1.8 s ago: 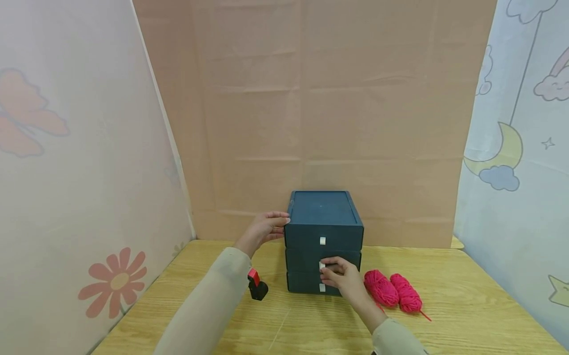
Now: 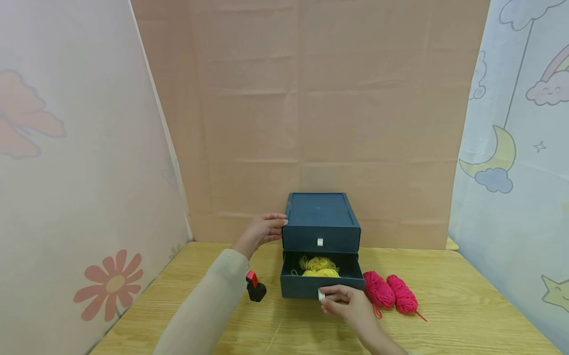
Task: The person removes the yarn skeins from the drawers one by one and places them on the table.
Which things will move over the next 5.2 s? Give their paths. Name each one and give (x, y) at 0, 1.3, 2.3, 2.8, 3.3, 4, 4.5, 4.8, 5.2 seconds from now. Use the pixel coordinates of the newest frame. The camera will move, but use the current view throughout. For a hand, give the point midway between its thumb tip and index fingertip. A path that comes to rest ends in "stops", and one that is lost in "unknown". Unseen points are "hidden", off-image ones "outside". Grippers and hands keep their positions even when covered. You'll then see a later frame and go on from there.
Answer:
blue middle drawer with white tab: (322, 288) (324, 310) (325, 320) stops
small loose yellow yarn skein: (318, 263) (318, 263) (318, 263) (318, 263) (318, 263) (318, 263) (318, 263) (318, 263) (317, 286)
right hand: (325, 299) (329, 328) (330, 340) (331, 337) (353, 309) (332, 264) (323, 277) (321, 287) (322, 291)

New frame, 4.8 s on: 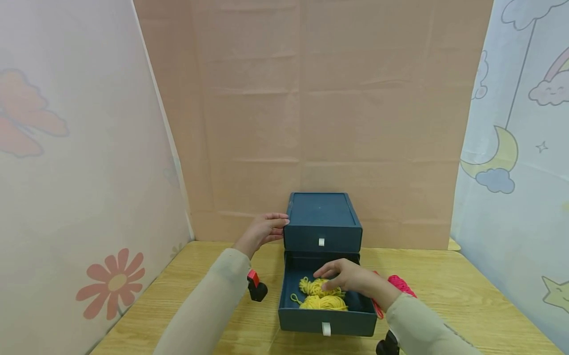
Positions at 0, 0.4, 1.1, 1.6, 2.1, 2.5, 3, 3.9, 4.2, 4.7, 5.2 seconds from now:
small loose yellow yarn skein: (321, 287) (321, 287) (321, 287) (325, 273) (348, 236) (394, 220) (425, 248) (425, 286) (424, 297) stops
right hand: (323, 287) (324, 291) (328, 291) (330, 274) (357, 241) (404, 223) (432, 248) unknown

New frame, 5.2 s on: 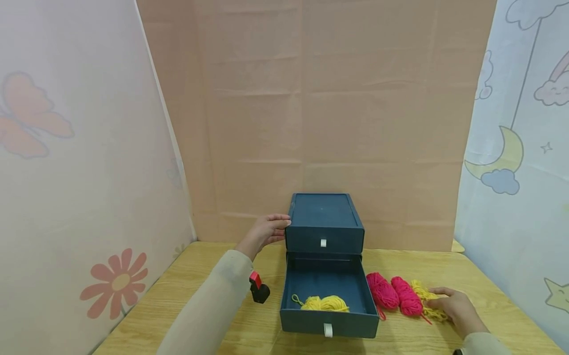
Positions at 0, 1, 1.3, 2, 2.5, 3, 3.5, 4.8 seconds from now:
right hand: (432, 303) (428, 299) (431, 296) (425, 253) (375, 252) (337, 273) (330, 294) unknown

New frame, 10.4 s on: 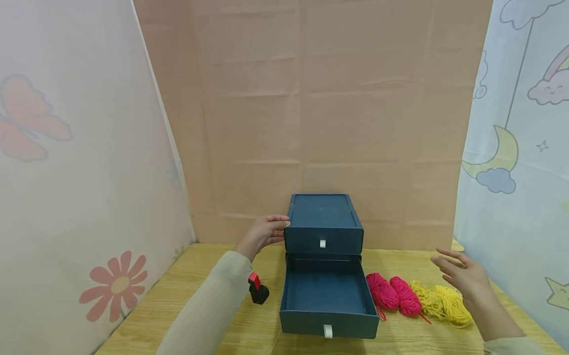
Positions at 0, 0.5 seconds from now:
right hand: (442, 256) (392, 255)

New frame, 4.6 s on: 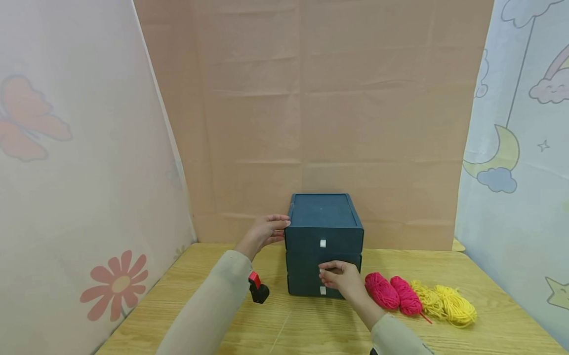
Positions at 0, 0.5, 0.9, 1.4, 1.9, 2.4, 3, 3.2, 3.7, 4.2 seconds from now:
blue bottom drawer with white tab: (321, 287) (321, 287) (321, 287) (321, 287) (322, 286) (322, 286) (323, 297) (323, 303) (325, 320) (326, 330)
right hand: (325, 273) (326, 272) (332, 286) (329, 295) (327, 296) (327, 298) (328, 311) (328, 319) (330, 337) (334, 349)

